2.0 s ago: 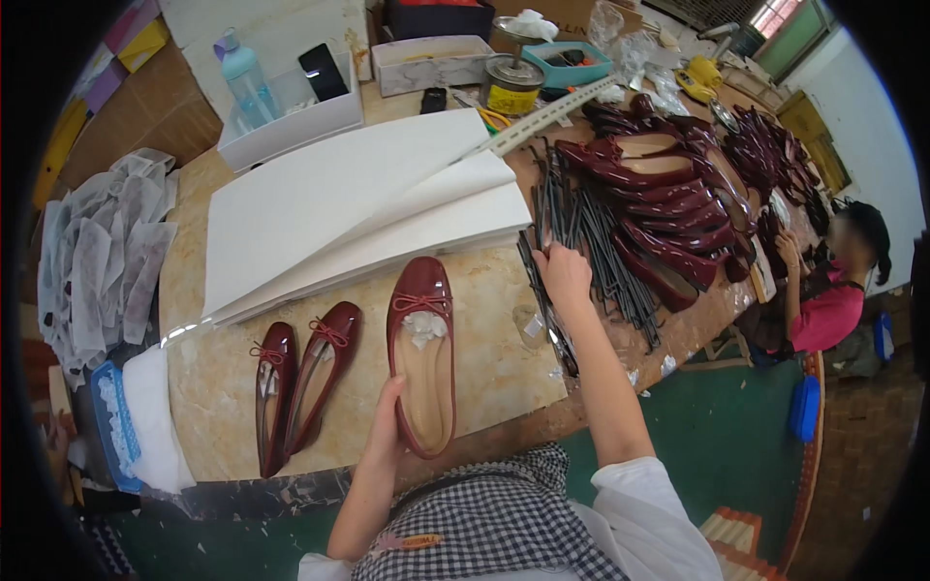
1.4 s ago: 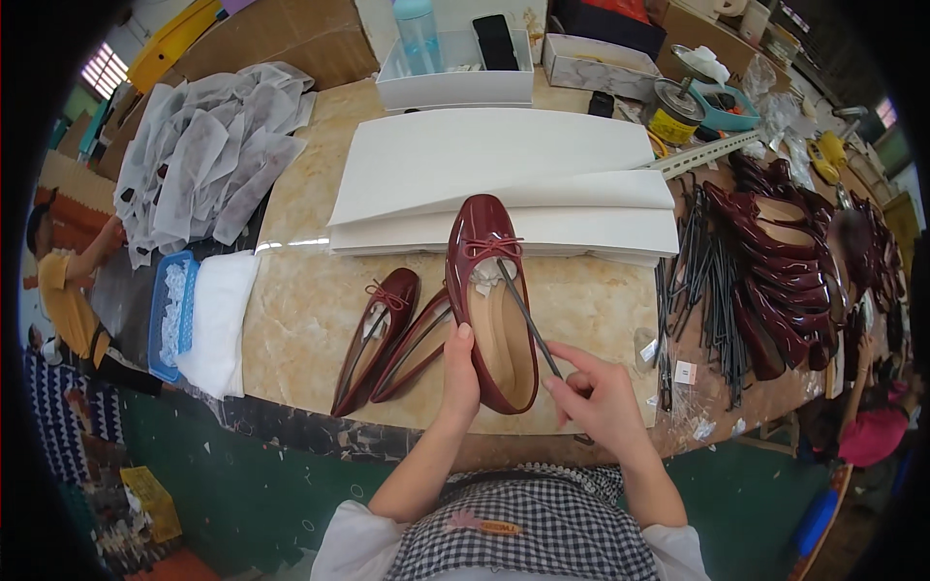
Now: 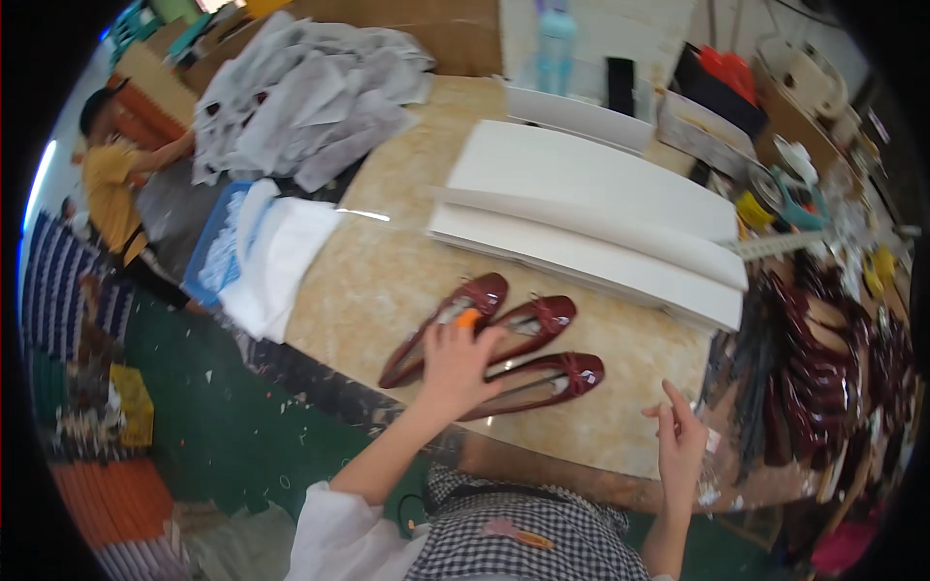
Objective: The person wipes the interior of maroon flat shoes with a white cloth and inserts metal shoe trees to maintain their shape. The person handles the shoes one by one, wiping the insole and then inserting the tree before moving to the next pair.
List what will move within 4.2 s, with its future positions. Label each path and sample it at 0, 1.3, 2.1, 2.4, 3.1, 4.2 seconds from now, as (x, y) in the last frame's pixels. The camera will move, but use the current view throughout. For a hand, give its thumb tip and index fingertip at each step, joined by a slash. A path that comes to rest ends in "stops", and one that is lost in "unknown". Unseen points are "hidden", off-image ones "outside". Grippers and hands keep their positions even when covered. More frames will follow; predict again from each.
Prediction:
maroon flat shoe: (436, 331) (349, 200) stops
maroon flat shoe: (520, 328) (389, 168) stops
maroon flat shoe: (530, 383) (420, 176) stops
maroon flat shoe: hidden (788, 390) (545, 364) (563, 362) stops
maroon flat shoe: hidden (810, 375) (643, 383) (633, 365) stops
maroon flat shoe: (814, 322) (809, 352) (633, 366) (658, 400) (662, 380) (646, 396)
white tissue paper sheet: hidden hidden hidden (640, 211) (646, 478) (648, 390)
left hand: (503, 377)/(507, 335) (604, 373)/(627, 349) (516, 374)/(500, 339) (599, 257)/(598, 195) (629, 460)/(633, 446) (627, 484)/(610, 476)
right hand: (651, 409)/(654, 381) (807, 407)/(813, 385) (610, 390)/(619, 394) (621, 431)/(634, 402) (656, 427)/(653, 395) (646, 398)/(656, 376)

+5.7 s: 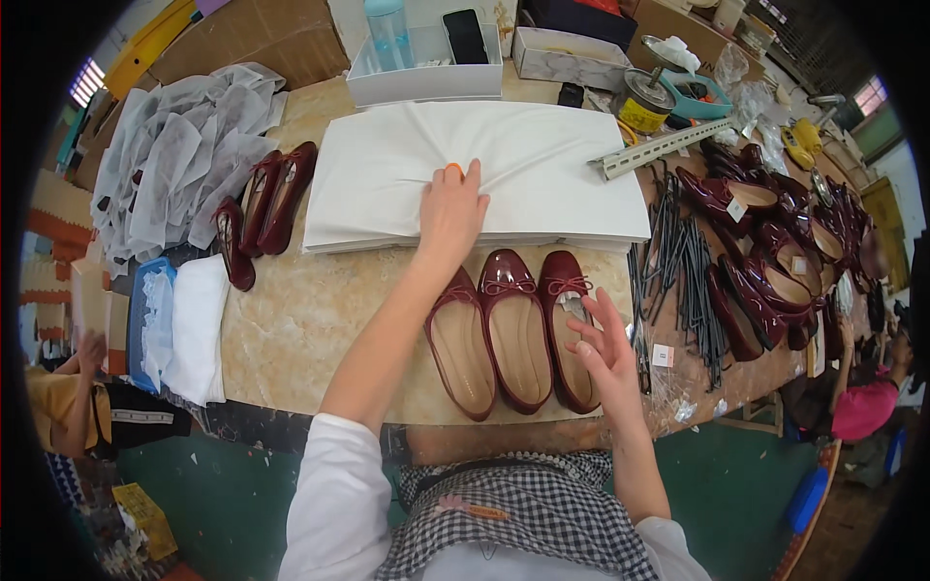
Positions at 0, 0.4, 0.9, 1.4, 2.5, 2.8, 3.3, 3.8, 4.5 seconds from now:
maroon flat shoe: (461, 349) (461, 349) (461, 349) (461, 349) (461, 349) (453, 316) (453, 322) (474, 339) (445, 290)
maroon flat shoe: (516, 330) (516, 330) (511, 308) (517, 321) stops
white tissue paper sheet: (472, 171) (579, 412) (516, 345) (518, 294) (508, 290) stops
white tissue paper sheet: hidden (480, 175) (480, 175) (480, 175) (474, 366) (494, 319) (457, 334) (478, 329) (447, 269)
left hand: (487, 195)/(476, 190) (555, 385)/(544, 373) (544, 397)/(532, 396) (552, 405)/(533, 408) (475, 337)/(464, 293) (483, 382)/(477, 372) (503, 410)/(492, 406) (463, 358)/(461, 336) (407, 305)/(440, 289)
right hand: (582, 347)/(607, 291) (566, 370)/(553, 334) (530, 335)/(524, 313) (518, 293)/(525, 256) (505, 378)/(497, 318) (481, 315)/(480, 287) (453, 317)/(451, 275) (598, 276)/(613, 250) (522, 346)/(516, 316)

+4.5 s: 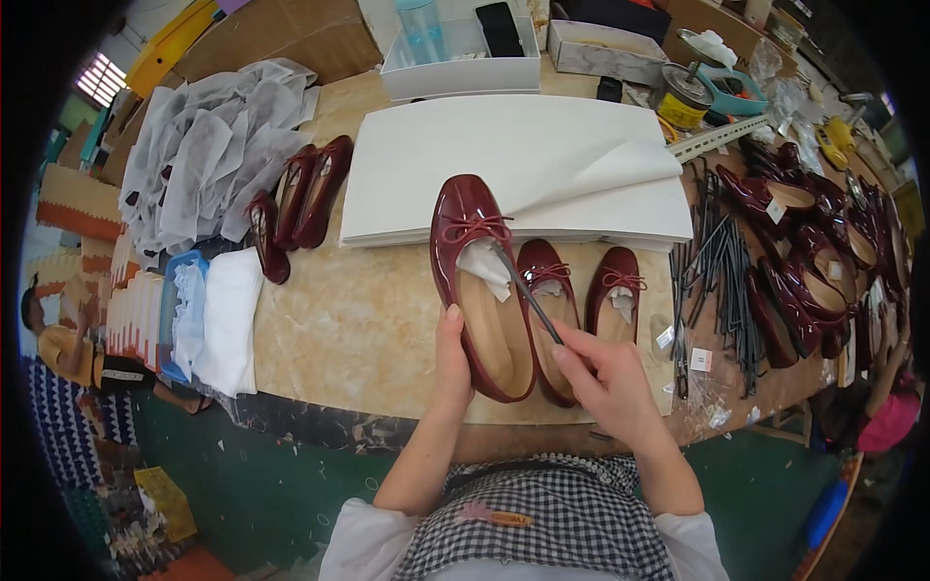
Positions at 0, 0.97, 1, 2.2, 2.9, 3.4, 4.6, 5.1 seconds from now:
maroon flat shoe: (481, 288) (458, 329) (447, 329) (389, 324) stops
maroon flat shoe: (552, 320) (552, 320) (552, 320) (501, 298) (482, 298) (481, 329) (439, 338) (439, 338)
maroon flat shoe: (615, 312) (615, 312) (615, 312) (615, 312) (615, 312) (615, 312) (519, 299) (546, 343)
thin dark shoe tree rod: (527, 295) (462, 344) (453, 345) (380, 333) stops
thin dark shoe tree rod: hidden hidden hidden (668, 271) (503, 284) hidden (438, 347) (438, 347)
thin dark shoe tree rod: hidden hidden hidden hidden hidden (702, 259) (546, 302) (552, 354)
white tissue paper sheet: (620, 301) (620, 301) (620, 301) (620, 301) (620, 301) (620, 301) (528, 263) hidden
white tissue paper sheet: (548, 289) (548, 289) (548, 289) (499, 254) (482, 253) hidden hidden hidden
white tissue paper sheet: (484, 266) (461, 303) (451, 304) (391, 303) stops
left hand: (443, 304)/(476, 286) (451, 340)/(455, 327) (441, 342)/(439, 327) (454, 312)/(499, 300) (455, 326)/(473, 297) (473, 341)/(448, 303) (499, 324)/(508, 296) (525, 364)/(511, 332)
right hand: (561, 349)/(555, 316) (554, 342)/(554, 314) (595, 325)/(597, 300) (657, 292)/(658, 282) (521, 324)/(518, 290) (683, 277)/(685, 287) (566, 347)/(557, 319) (576, 362)/(572, 330)

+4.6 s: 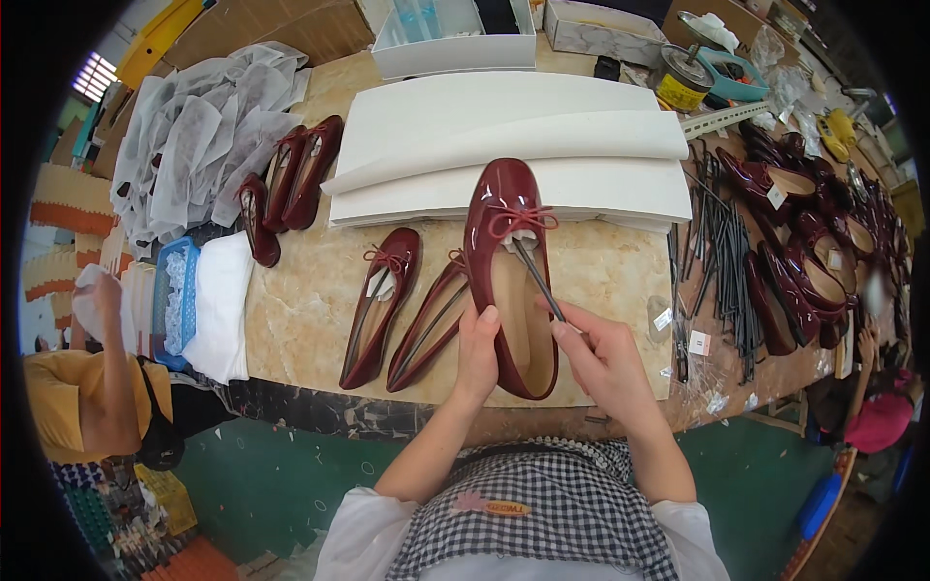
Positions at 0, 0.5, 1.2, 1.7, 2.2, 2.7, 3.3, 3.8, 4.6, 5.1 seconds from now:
maroon flat shoe: (379, 306) (379, 306) (380, 301) (235, 203) stops
maroon flat shoe: (429, 322) (429, 322) (454, 296) (260, 179) stops
maroon flat shoe: (511, 279) (537, 325) (496, 341) (283, 170) stops
maroon flat shoe: hidden hidden hidden (777, 287) (684, 249) (404, 322) (490, 322) (474, 299) stops
maroon flat shoe: hidden hidden hidden (787, 282) (676, 267) (554, 301) stops
maroon flat shoe: hidden hidden hidden (816, 282) (741, 296) (644, 293) (609, 324) (614, 331) (617, 316) (619, 325)
thin dark shoe tree rod: (539, 282) (545, 336) hidden hidden hidden hidden hidden hidden hidden hidden
white tissue paper sheet: hidden hidden hidden hidden hidden (504, 126) (504, 126) (508, 126) (662, 342) (613, 309)
left hand: (491, 304)/(501, 276) (518, 346)/(504, 313) (425, 349)/(416, 332) (390, 187)/(393, 148) (644, 377)/(619, 284) (406, 343)/(386, 315) (449, 326)/(418, 290) (501, 139)/(494, 123) (627, 394)/(616, 380) (618, 435)/(597, 423)
right hand: (559, 328)/(550, 300) (570, 344)/(566, 312) (633, 330)/(627, 306) (789, 322)/(808, 284) (671, 337)/(726, 287) (604, 321)/(616, 282) (584, 333)/(598, 319) (629, 343)/(642, 304) (649, 362)/(647, 336) (613, 308)/(631, 268)

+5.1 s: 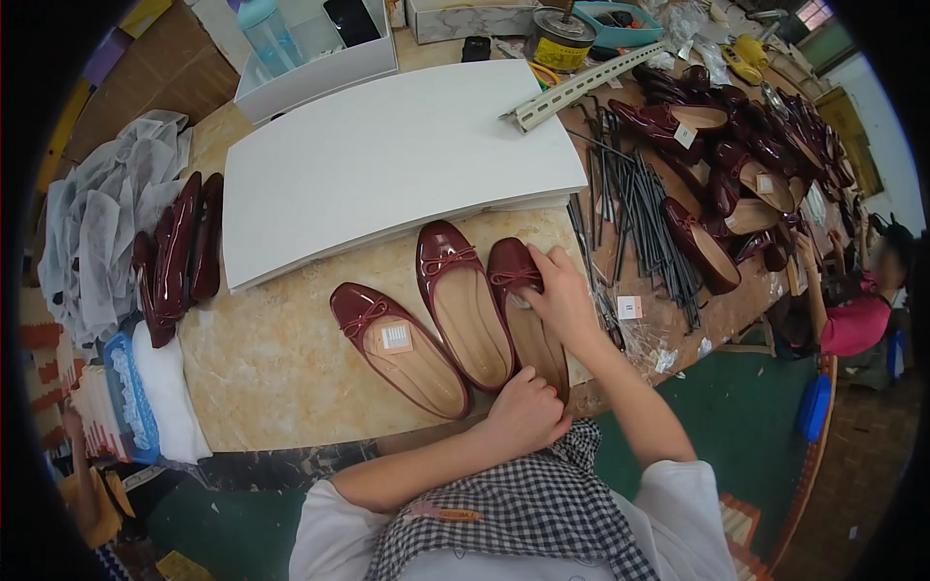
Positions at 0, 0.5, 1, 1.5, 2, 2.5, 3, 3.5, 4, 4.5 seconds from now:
maroon flat shoe: (400, 350) (400, 350) (400, 350) (400, 350) (400, 350) (400, 350) (400, 350) (397, 338) (398, 340) (417, 336)
white tissue paper sheet: (400, 167) (366, 160) (467, 343) (451, 294) (453, 283) stops
white tissue paper sheet: hidden hidden (377, 166) (377, 166) (377, 166) (452, 287) (405, 387) (385, 332) (386, 326) (419, 308)
left hand: (565, 420)/(540, 414) (384, 166)/(371, 146) (459, 321)/(450, 309) (516, 386)/(501, 382) (506, 344)/(479, 343) (503, 342)/(493, 331) (384, 338)/(389, 312) (500, 416)/(469, 388) (484, 422)/(461, 398) (391, 369)/(436, 349)
right hand: (524, 295)/(533, 250) (553, 326)/(554, 284) (499, 352)/(489, 304) (469, 295)/(454, 280) (467, 270)/(470, 233) (549, 292)/(536, 265) (436, 373)/(403, 331) (407, 338)/(381, 323) (386, 313)/(374, 276) (604, 228)/(612, 207)

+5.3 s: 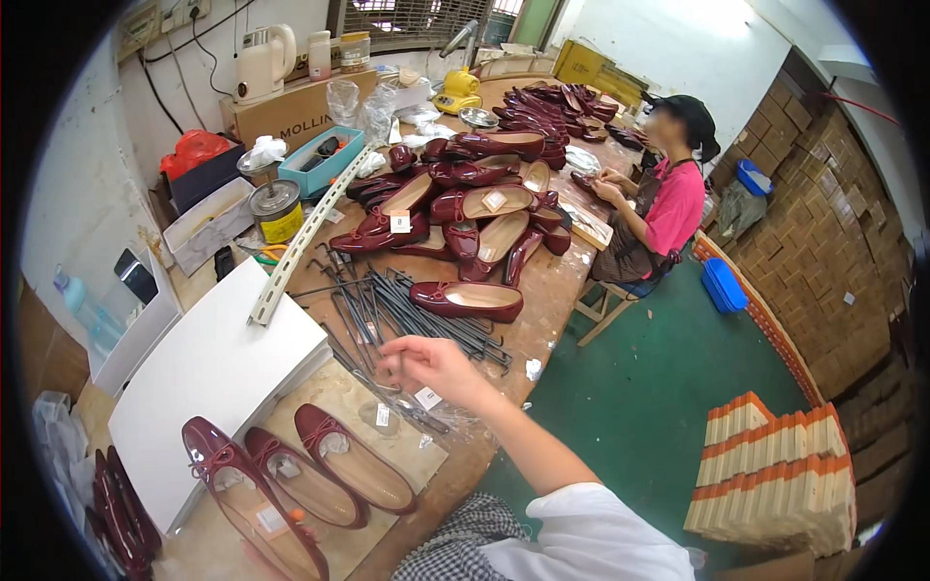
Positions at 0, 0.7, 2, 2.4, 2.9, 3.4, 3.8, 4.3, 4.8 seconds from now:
maroon flat shoe: (254, 501) (218, 519) (237, 523) (233, 514) (227, 519) (215, 534) (249, 551) (239, 567) (239, 567)
maroon flat shoe: (305, 478) (305, 478) (305, 478) (305, 478) (305, 478) (305, 478) (305, 478) (300, 479) (270, 498)
thin dark shoe tree rod: (400, 363) (218, 523) (214, 520) (223, 517) (212, 523) (207, 524) (252, 559) (240, 572) (240, 572)
thin dark shoe tree rod: hidden hidden hidden hidden hidden hidden hidden (406, 314) (382, 302)
white tissue paper sheet: (286, 465) (286, 465) (286, 465) (286, 465) (286, 465) (286, 465) (286, 465) (281, 467) (253, 478)
white tissue paper sheet: (232, 479) (201, 486) (211, 488) (213, 479) (212, 486) (204, 499) hidden hidden hidden
left hand: (235, 536)/(262, 504) (224, 551)/(224, 512) (254, 567)/(252, 518) (235, 557)/(255, 508) (238, 550)/(235, 512) (250, 567)/(236, 516) (251, 575)/(251, 562) (299, 515)/(275, 494) (267, 523)/(288, 496)
right hand: (395, 357)/(385, 349) (286, 533)/(257, 508) (258, 529)/(226, 501) (279, 530)/(256, 512) (267, 528)/(246, 517) (250, 532)/(227, 507) (362, 392)/(345, 370) (408, 322)/(411, 313) (390, 356)/(384, 330)

